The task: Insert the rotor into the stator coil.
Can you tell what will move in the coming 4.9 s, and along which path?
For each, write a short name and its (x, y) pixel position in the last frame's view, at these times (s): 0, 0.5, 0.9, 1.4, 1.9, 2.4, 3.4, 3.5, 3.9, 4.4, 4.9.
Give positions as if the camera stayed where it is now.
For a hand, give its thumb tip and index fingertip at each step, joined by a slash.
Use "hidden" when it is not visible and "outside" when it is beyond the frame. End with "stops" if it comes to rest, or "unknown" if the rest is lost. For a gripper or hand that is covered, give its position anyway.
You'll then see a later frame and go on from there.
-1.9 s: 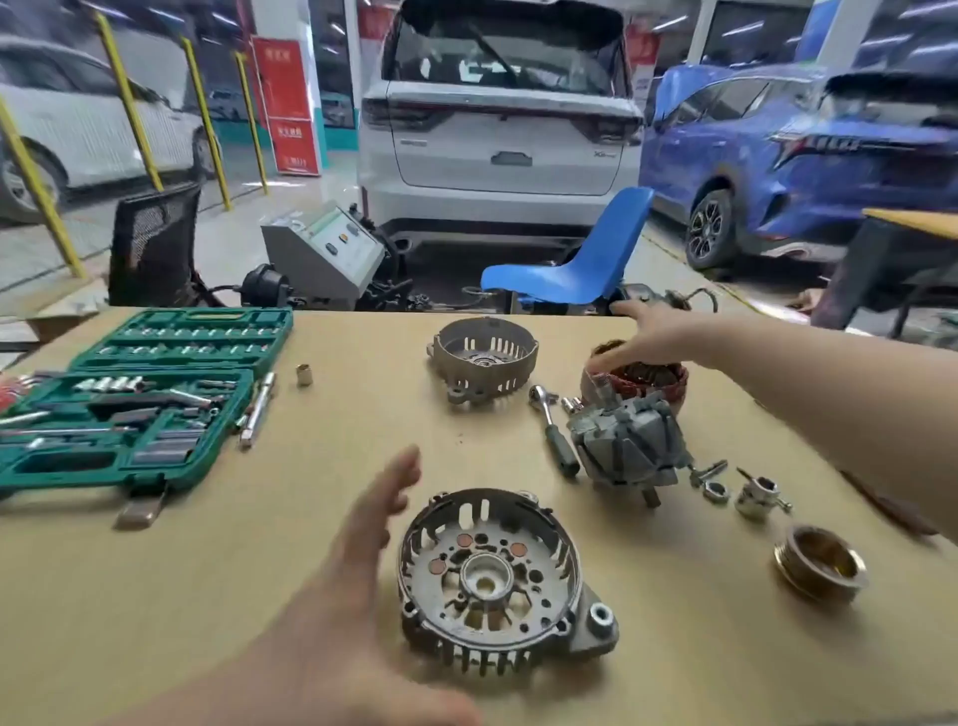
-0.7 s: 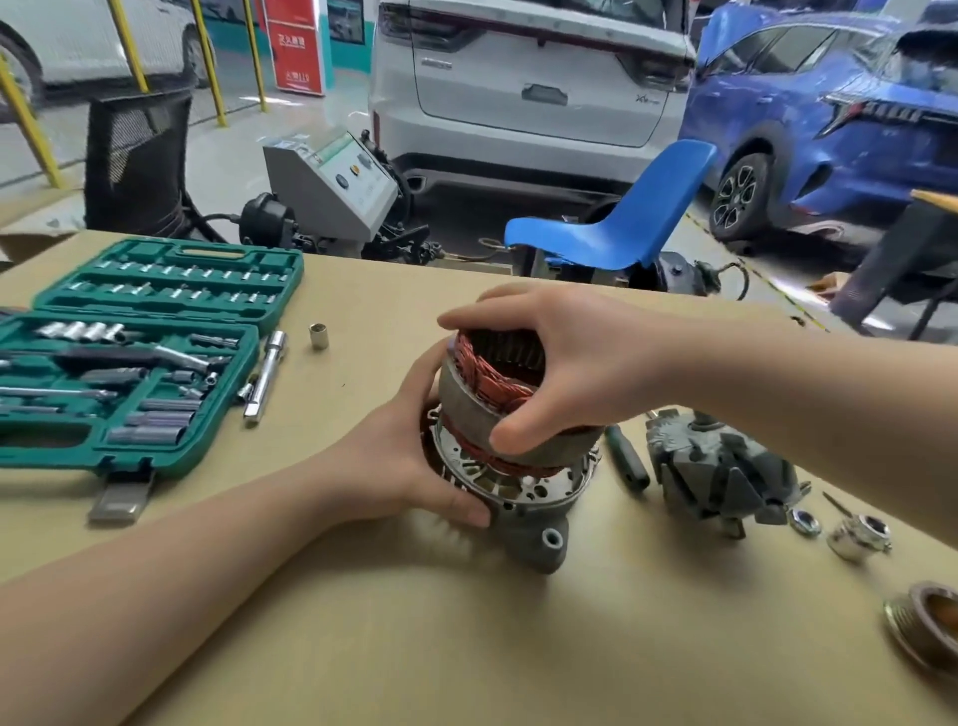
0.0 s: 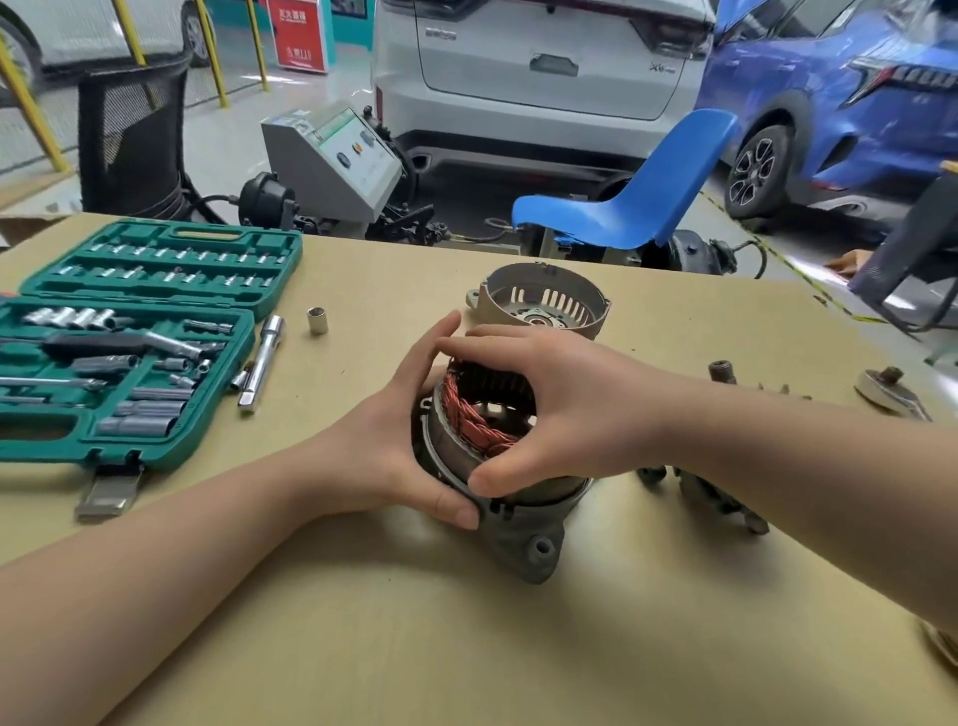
rear alternator housing with one mounting lug: (509, 516) (489, 476) (498, 534) (510, 520) (516, 523) (503, 518) (503, 518) (503, 518) (503, 518) (510, 527) (495, 545)
stator ring with copper windings: (501, 427) (493, 457) (549, 436) (530, 432) (525, 431) (503, 455) (503, 455) (503, 455) (503, 455) (495, 454) (467, 469)
grey claw-pole rotor with shaft: (726, 486) (726, 486) (726, 486) (742, 442) (783, 334) (530, 350) (519, 359) (519, 360) (515, 361) (505, 362) (530, 392)
left hand: (470, 517)/(461, 313) (471, 555)/(484, 330) (471, 527)/(492, 347) (469, 537)/(464, 309) (476, 514)/(459, 304) (473, 239)/(534, 291) (464, 228)/(513, 298) (472, 230)/(514, 308) (477, 264)/(509, 293) (482, 532)/(467, 351) (481, 542)/(476, 342)
right hand: (473, 481)/(437, 337) (469, 532)/(444, 335) (499, 491)/(523, 332) (689, 486)/(734, 374) (860, 288)/(755, 267) (491, 377)/(597, 205) (491, 404)/(557, 246) (492, 399)/(557, 247) (485, 401)/(551, 253) (476, 392)/(449, 247) (516, 443)/(510, 265)

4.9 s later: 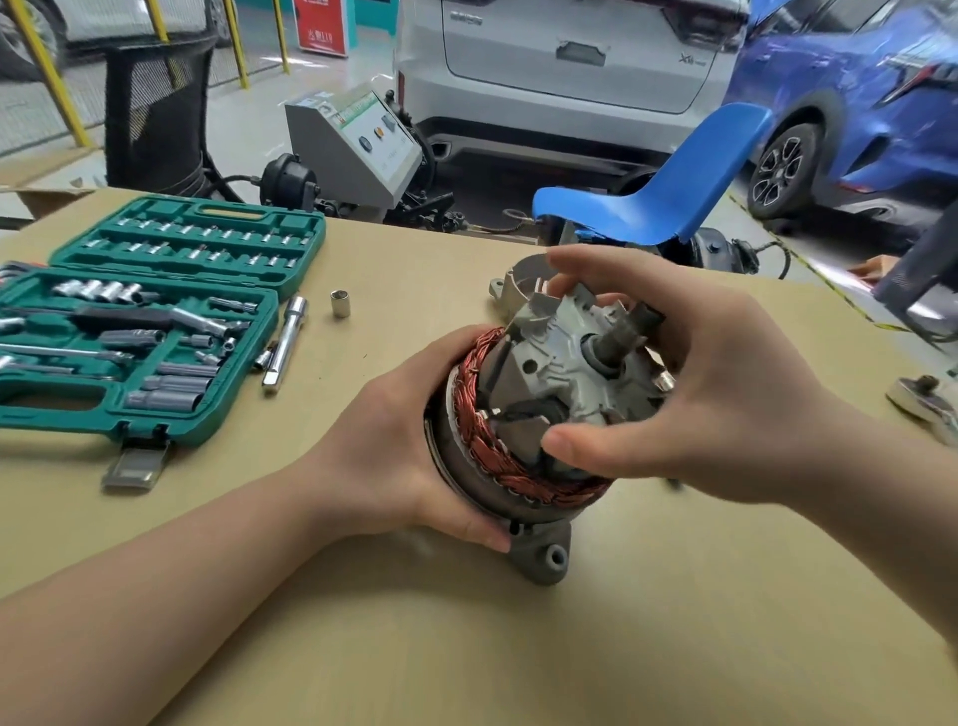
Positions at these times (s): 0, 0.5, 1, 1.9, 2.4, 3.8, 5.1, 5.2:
rear alternator housing with one mounting lug: (524, 536) (537, 538) (536, 530) (526, 512) (549, 525) (556, 564) (500, 557) (501, 556)
stator ring with copper windings: (501, 457) (527, 461) (525, 454) (534, 451) (562, 470) (581, 501) (525, 469) (525, 468)
grey claw-pole rotor with shaft: (569, 382) (577, 376) (573, 367) (541, 366) (556, 385) (619, 421) (589, 436) (591, 439)
left hand: (506, 532)/(507, 329) (505, 521)/(513, 340) (504, 519)/(504, 338) (481, 322)/(512, 342) (468, 314)/(520, 344) (496, 327)/(561, 346) (501, 295)/(544, 326) (500, 296)/(542, 328)
right hand: (553, 433)/(552, 251) (562, 422)/(564, 255) (551, 425)/(536, 264) (628, 332)/(557, 333) (653, 348)/(575, 332) (700, 385)/(681, 337) (632, 312)/(601, 331) (638, 321)/(606, 340)

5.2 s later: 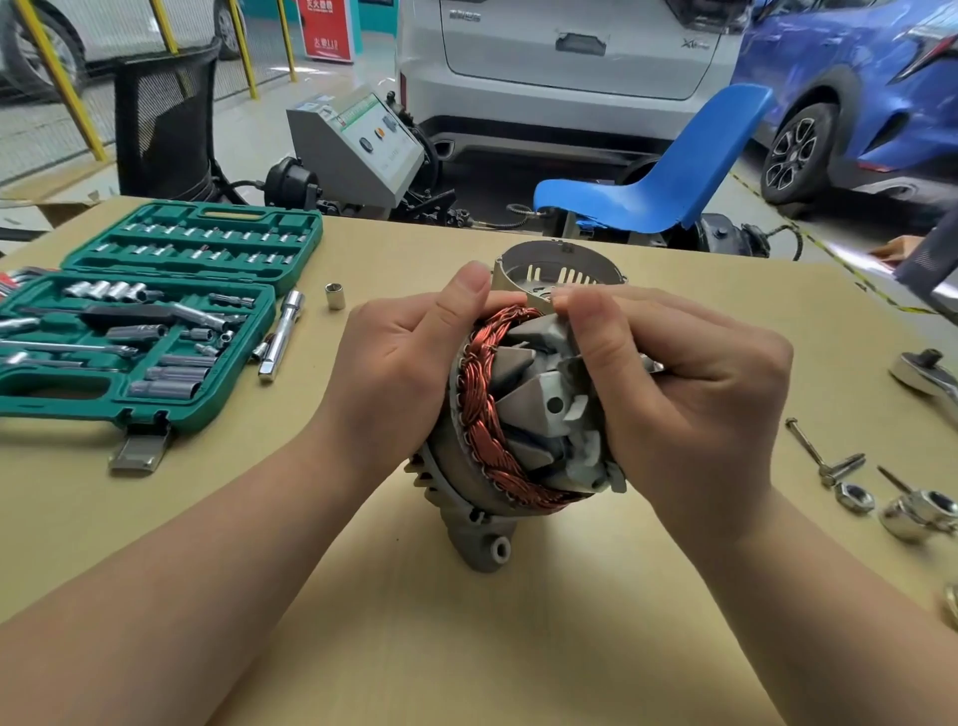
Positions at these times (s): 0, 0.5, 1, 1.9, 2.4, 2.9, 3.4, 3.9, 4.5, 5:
rear alternator housing with one mounting lug: (467, 518) (469, 515) (483, 523) (495, 529) (528, 539) (524, 528) stops
stator ring with copper windings: (484, 431) (487, 432) (500, 441) (513, 472) (538, 485) (522, 456) (530, 460) (527, 457) stops
grey claw-pole rotor with shaft: (557, 407) (555, 412) (551, 416) (566, 407) (584, 411) (521, 383) (529, 385) (518, 389) (520, 399) (515, 399)
left hand: (468, 273)/(516, 305) (464, 269)/(517, 302) (475, 271)/(523, 331) (538, 324)/(546, 314) (509, 288)/(548, 331) (508, 481)/(515, 359) (511, 456)/(513, 341) (518, 462)/(501, 340) (514, 491)/(496, 341) (513, 484)/(498, 340)
right hand: (597, 290)/(570, 311) (594, 320)/(558, 290) (557, 319)/(521, 282) (622, 334)/(565, 327) (661, 365)/(610, 337) (543, 514)/(583, 336) (547, 452)/(577, 338) (523, 341)/(539, 232) (446, 283)/(441, 265) (468, 294)/(443, 284)

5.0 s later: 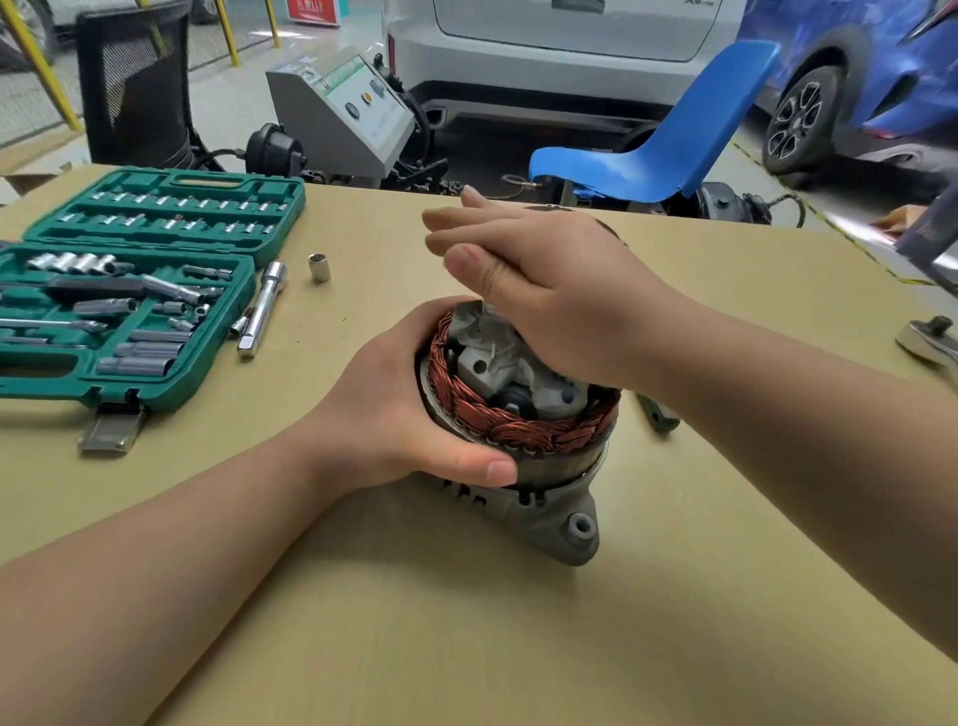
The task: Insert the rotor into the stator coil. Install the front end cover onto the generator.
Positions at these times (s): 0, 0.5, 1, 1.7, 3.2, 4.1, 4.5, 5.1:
rear alternator housing with one mounting lug: (524, 509) (527, 505) (510, 496) (480, 470) (471, 473) stops
stator ring with copper windings: (516, 431) (522, 428) (514, 433) (481, 407) (476, 412) (476, 412) (476, 412) hidden
grey claw-pole rotor with shaft: (509, 371) (512, 372) (532, 362) (489, 338) (500, 302) stops
slotted front end cover: (573, 232) (573, 232) (573, 232) (526, 243) (485, 50) (522, 264) (542, 302) (515, 354)
left hand: (507, 460)/(491, 308) (513, 453)/(491, 302) (480, 310)/(520, 333) (405, 275)/(464, 315) (349, 63)/(426, 104) (429, 96)/(467, 157) (414, 207)/(439, 217) (390, 243)/(436, 242)
right hand: (456, 257)/(430, 248) (469, 268)/(438, 254) (601, 321)/(563, 311) (522, 207)/(531, 206) (593, 34)/outside (519, 372)/(555, 208) (561, 403)/(575, 241) (543, 439)/(540, 286)

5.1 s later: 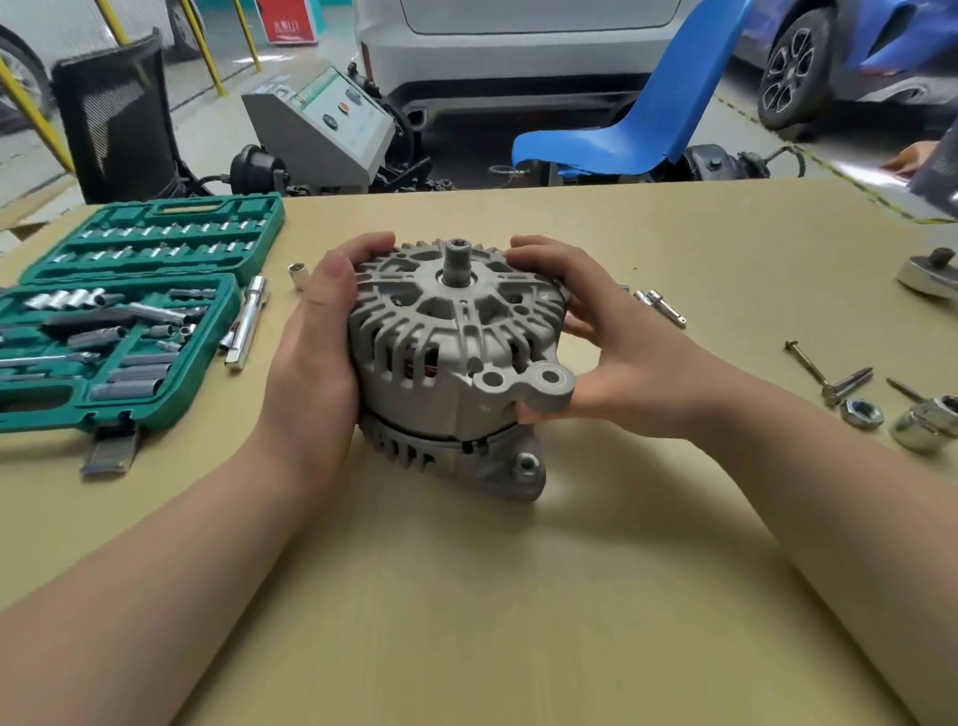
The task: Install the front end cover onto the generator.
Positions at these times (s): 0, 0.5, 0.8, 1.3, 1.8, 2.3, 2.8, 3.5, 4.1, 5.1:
rear alternator housing with one mounting lug: (457, 460) (457, 460) (457, 460) (433, 479) (440, 483) (457, 472) (451, 463) (457, 400) (531, 385) (497, 407)
grey claw-pole rotor with shaft: (457, 266) (457, 266) (457, 266) (393, 279) (413, 279) (472, 285) (475, 286) hidden hidden hidden
slotted front end cover: (458, 329) (452, 333) (447, 333) (418, 347) (431, 351) (468, 349) (467, 345) (564, 366) (656, 412) (622, 405)
left hand: (336, 237)/(391, 233) (326, 256)/(383, 242) (325, 266)/(379, 247) (329, 272)/(352, 276) (348, 286)/(372, 274) (392, 267)/(419, 260) (318, 263)/(362, 259) (397, 217)/(456, 263) (509, 290)/(544, 264) (442, 302)/(517, 327)
right hand: (515, 415)/(501, 264) (507, 428)/(499, 266) (501, 416)/(501, 265) (428, 456)/(445, 274) (436, 438)/(478, 290) (501, 435)/(522, 292) (530, 253)/(487, 210) (595, 269)/(585, 202) (763, 414)/(744, 268) (683, 308)/(632, 266)

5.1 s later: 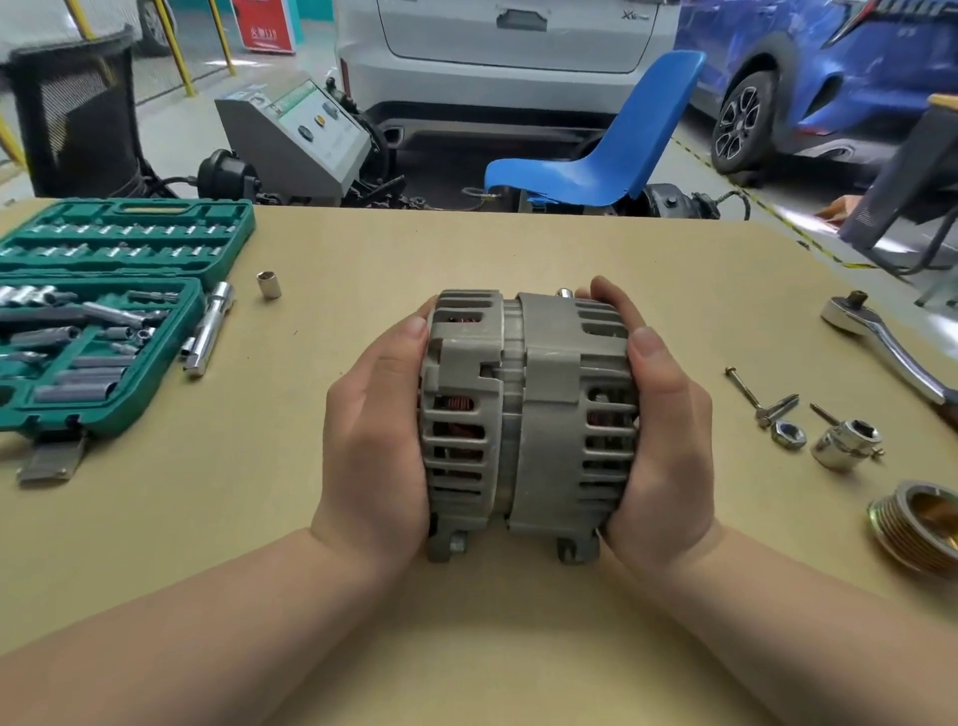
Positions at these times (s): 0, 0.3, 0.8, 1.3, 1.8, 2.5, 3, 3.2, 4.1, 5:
rear alternator housing with one mounting lug: (461, 419) (462, 416) (441, 372) (517, 363) (445, 385) (417, 362) (485, 359) (484, 359) (483, 353) (472, 337)
stator ring with copper windings: (510, 419) (510, 416) (482, 380) hidden hidden hidden (498, 480) (492, 477) (499, 472) (489, 444)
grey claw-pole rotor with shaft: hidden hidden hidden hidden hidden (401, 322) (495, 315) (494, 311) (490, 306) (478, 294)
slotted front end cover: (576, 419) (571, 414) (536, 390) (577, 413) (481, 456) (466, 472) (477, 504) (478, 501) (483, 500) (479, 477)
left hand: (413, 318)/(483, 343) (411, 316)/(480, 333) (418, 251)/(475, 326) (542, 232)/(559, 262) (477, 291)/(490, 259) (368, 307)/(400, 317) (433, 285)/(480, 316) (423, 283)/(446, 307) (391, 333)/(447, 333) (349, 298)/(423, 309)
right hand: (632, 333)/(589, 293) (624, 325)/(574, 290) (602, 307)/(565, 271) (638, 327)/(572, 321) (540, 362)/(488, 357) (473, 290)/(450, 287) (563, 312)/(506, 315) (561, 305)/(505, 317) (549, 506)/(525, 356) (532, 500)/(517, 378)

